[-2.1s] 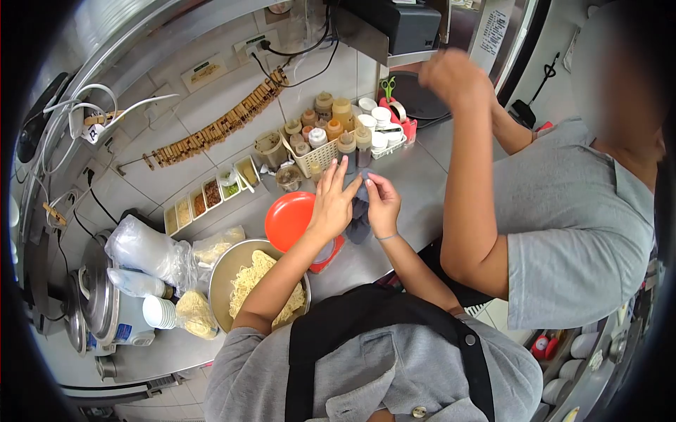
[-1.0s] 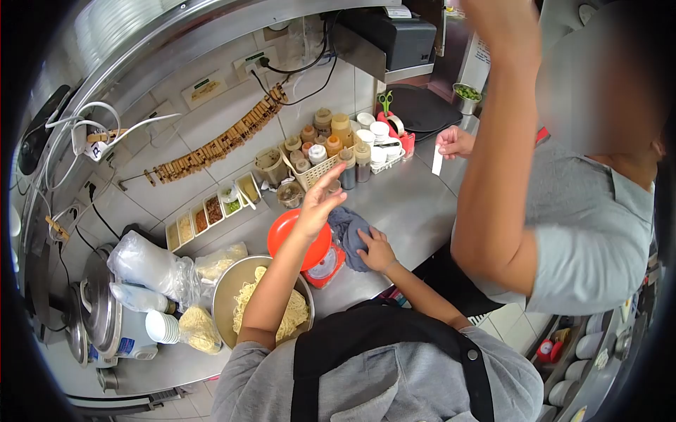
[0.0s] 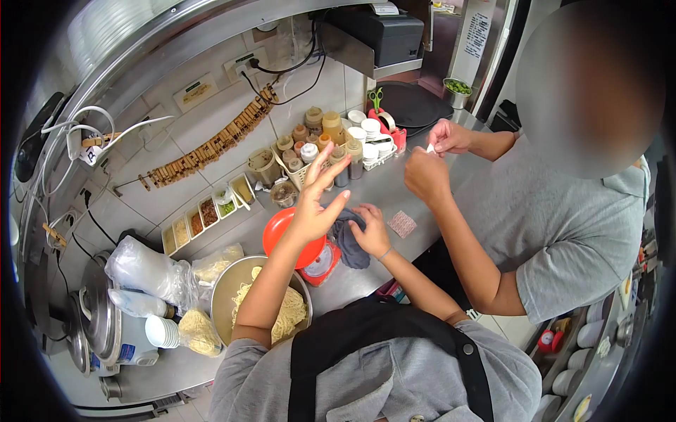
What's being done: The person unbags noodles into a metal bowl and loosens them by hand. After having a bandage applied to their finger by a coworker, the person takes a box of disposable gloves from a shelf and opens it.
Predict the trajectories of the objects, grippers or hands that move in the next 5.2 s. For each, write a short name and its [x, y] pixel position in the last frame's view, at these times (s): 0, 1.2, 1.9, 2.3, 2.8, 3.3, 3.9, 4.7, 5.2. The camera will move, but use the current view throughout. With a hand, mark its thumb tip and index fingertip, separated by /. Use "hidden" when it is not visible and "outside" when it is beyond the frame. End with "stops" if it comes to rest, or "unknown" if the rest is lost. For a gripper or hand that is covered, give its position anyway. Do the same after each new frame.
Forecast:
left hand: [347, 193]/[351, 156] [348, 219]/[358, 205] [333, 212]/[345, 203] [346, 221]/[356, 213] [344, 193]/[359, 171] [344, 181]/[338, 190] [365, 161]/[377, 180] [385, 177]/[396, 193] [383, 180]/[393, 194]
right hand: [353, 220]/[355, 206] [359, 203]/[364, 193] [360, 216]/[366, 197] [355, 214]/[360, 195] [348, 256]/[351, 228] [357, 261]/[356, 238] unknown

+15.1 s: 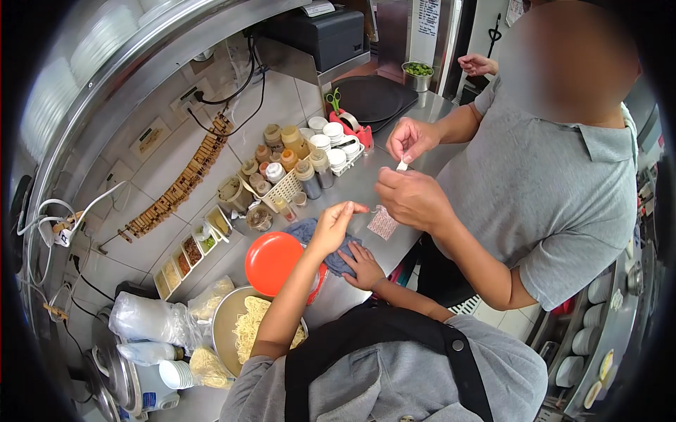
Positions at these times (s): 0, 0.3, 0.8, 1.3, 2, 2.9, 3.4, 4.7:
left hand: [351, 200]/[365, 207] [350, 200]/[364, 208] [350, 199]/[365, 206] [359, 201]/[374, 209] [372, 193]/[385, 197] [368, 185]/[384, 187] [369, 186]/[386, 190] [373, 180]/[400, 190]

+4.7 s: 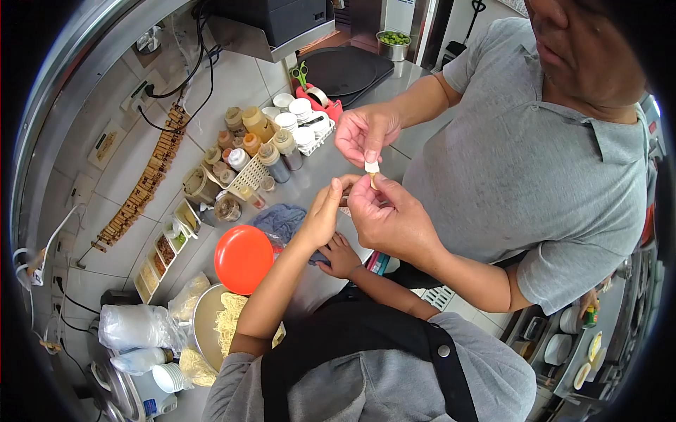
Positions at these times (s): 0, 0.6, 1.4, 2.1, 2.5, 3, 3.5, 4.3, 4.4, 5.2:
left hand: [334, 173]/[369, 180] [343, 177]/[366, 177] [331, 176]/[355, 171] [327, 176]/[352, 169] [319, 177]/[346, 164] [315, 178]/[343, 165] [315, 186]/[343, 173] [311, 178]/[343, 165] [310, 177]/[344, 165] [318, 179]/[353, 170]

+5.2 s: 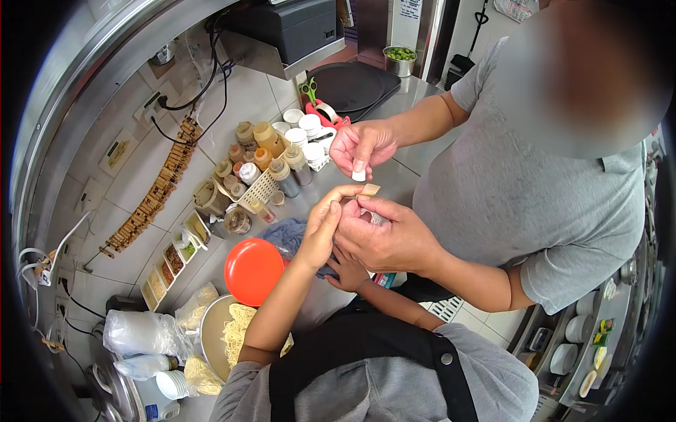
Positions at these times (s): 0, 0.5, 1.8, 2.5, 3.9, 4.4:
left hand: [333, 196]/[364, 187] [332, 195]/[365, 185] [334, 195]/[360, 185] [337, 195]/[359, 182] [351, 203]/[368, 187] [355, 200]/[374, 184]

